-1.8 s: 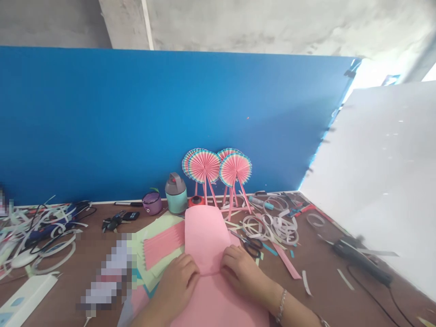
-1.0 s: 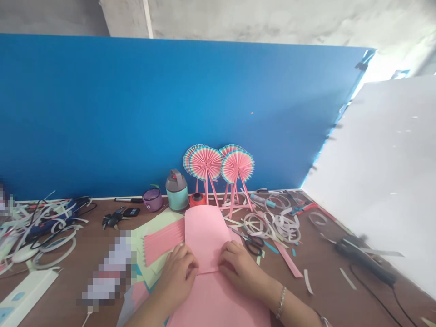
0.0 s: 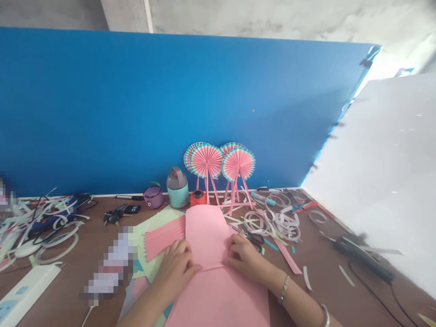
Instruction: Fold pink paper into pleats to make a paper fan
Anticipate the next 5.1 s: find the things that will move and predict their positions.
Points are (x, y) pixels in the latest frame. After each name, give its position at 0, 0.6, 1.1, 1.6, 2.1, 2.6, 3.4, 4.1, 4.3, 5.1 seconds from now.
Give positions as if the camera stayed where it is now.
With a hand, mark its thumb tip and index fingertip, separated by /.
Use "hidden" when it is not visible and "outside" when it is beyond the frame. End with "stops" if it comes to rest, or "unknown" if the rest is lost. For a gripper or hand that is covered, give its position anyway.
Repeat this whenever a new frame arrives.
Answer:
left hand: (198, 266)/(191, 272) (197, 268)/(193, 263) (196, 270)/(212, 270) (188, 269)/(202, 274) (177, 269)/(195, 277) (171, 268)/(185, 278) (193, 266)/(204, 249) (199, 267)/(202, 267) (193, 266)/(194, 274) (188, 261)/(186, 271)
right hand: (226, 261)/(237, 265) (226, 264)/(239, 263) (231, 262)/(235, 260) (236, 262)/(226, 263) (243, 268)/(238, 274) (227, 264)/(229, 273) (223, 272)/(210, 267) (227, 261)/(224, 267) (231, 262)/(223, 266) (238, 257)/(239, 263)

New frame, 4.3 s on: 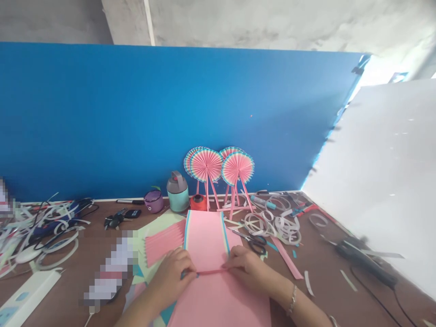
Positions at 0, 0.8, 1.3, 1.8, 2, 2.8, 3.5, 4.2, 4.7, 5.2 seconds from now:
left hand: (193, 272)/(194, 279) (188, 266)/(186, 276) (188, 262)/(181, 273) (187, 266)/(181, 274) (187, 267)/(182, 274) (181, 273)/(208, 266) (189, 274)/(210, 269) (173, 273)/(190, 281) (174, 272)/(194, 278) (173, 265)/(183, 274)
right hand: (231, 267)/(223, 271) (238, 261)/(239, 268) (238, 261)/(242, 266) (239, 261)/(241, 265) (239, 261)/(241, 264) (239, 261)/(240, 265) (227, 269)/(213, 265) (247, 268)/(242, 273) (229, 269)/(226, 274) (237, 260)/(235, 267)

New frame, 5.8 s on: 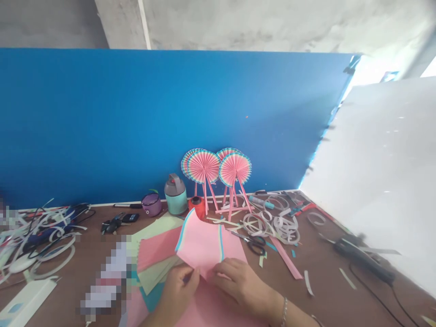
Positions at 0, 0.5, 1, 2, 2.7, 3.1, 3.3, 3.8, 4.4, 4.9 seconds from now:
pink paper strip with blue and yellow edges: (200, 243) (203, 245) (206, 247) (208, 246) (208, 245) (208, 245) (207, 245) (207, 245) (207, 244) (208, 248)
left hand: (198, 266)/(192, 288) (195, 270)/(209, 259) (196, 276)/(198, 286) (186, 269)/(188, 276) (184, 271)/(187, 277) (185, 273)/(201, 268) (191, 277)/(216, 273) (179, 276)/(196, 282) (175, 266)/(183, 280) (203, 273)/(200, 296)
right hand: (222, 282)/(210, 279) (225, 284)/(219, 275) (232, 271)/(227, 276) (237, 262)/(238, 267) (238, 264)/(239, 268) (237, 264)/(238, 268) (234, 266)/(224, 262) (238, 268)/(231, 279) (238, 267)/(237, 274) (239, 269)/(231, 274)

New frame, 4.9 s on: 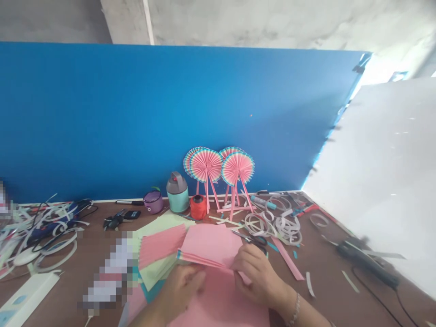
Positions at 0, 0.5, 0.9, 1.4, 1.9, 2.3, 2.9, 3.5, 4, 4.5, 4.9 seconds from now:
pink paper strip with blue and yellow edges: (209, 247) (179, 240) (206, 243) (211, 242) stops
left hand: (205, 271)/(201, 294) (190, 278)/(199, 260) (202, 273)/(210, 264) (193, 268)/(195, 277) (191, 265)/(193, 274) (189, 265)/(191, 271) (187, 264)/(190, 270) (191, 276)/(214, 267) (196, 272)/(214, 268) (196, 276)/(209, 270) (192, 282)/(208, 269)
right hand: (241, 268)/(233, 273) (241, 288)/(229, 282) (228, 271)/(225, 276) (240, 262)/(235, 269) (241, 259)/(235, 264) (241, 259)/(235, 261) (242, 260)/(236, 263) (241, 261)/(232, 258) (232, 265)/(216, 262) (232, 274)/(221, 268) (231, 269)/(221, 266)

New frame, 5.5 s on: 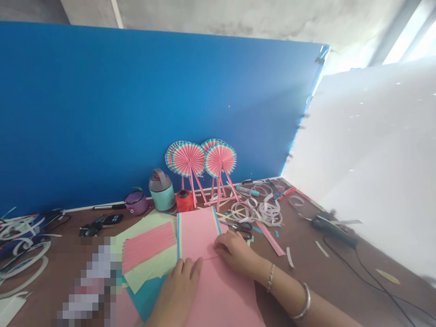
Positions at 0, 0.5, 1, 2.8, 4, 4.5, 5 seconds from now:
pink paper strip with blue and yellow edges: (198, 234) (198, 234) (198, 235) (181, 238) (200, 239) stops
left hand: (182, 278)/(199, 259) (179, 278)/(199, 259) (181, 277)/(200, 258) (180, 267)/(189, 261) (182, 263)/(188, 267) (179, 261)/(185, 260) (178, 263)/(185, 261)
right hand: (221, 248)/(216, 251) (222, 246)/(220, 248) (217, 245)/(215, 239) (220, 288)/(212, 286) (227, 248)/(223, 254) (227, 248)/(223, 252) (227, 248)/(221, 251)

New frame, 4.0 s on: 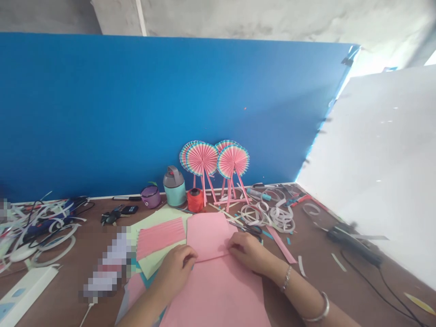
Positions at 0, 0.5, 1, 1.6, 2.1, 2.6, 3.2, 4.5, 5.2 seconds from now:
left hand: (191, 257)/(197, 262) (188, 255)/(194, 256) (187, 257)/(194, 256) (187, 257)/(200, 255) (187, 258)/(206, 258) (194, 268)/(205, 261) (189, 275)/(203, 260) unknown
right hand: (235, 248)/(231, 254) (236, 249)/(231, 253) (236, 249)/(229, 251) (234, 248)/(228, 246) (236, 247)/(227, 244) (222, 259)/(217, 259) (235, 265)/(234, 267) (229, 281)/(215, 276) (229, 254)/(224, 259)

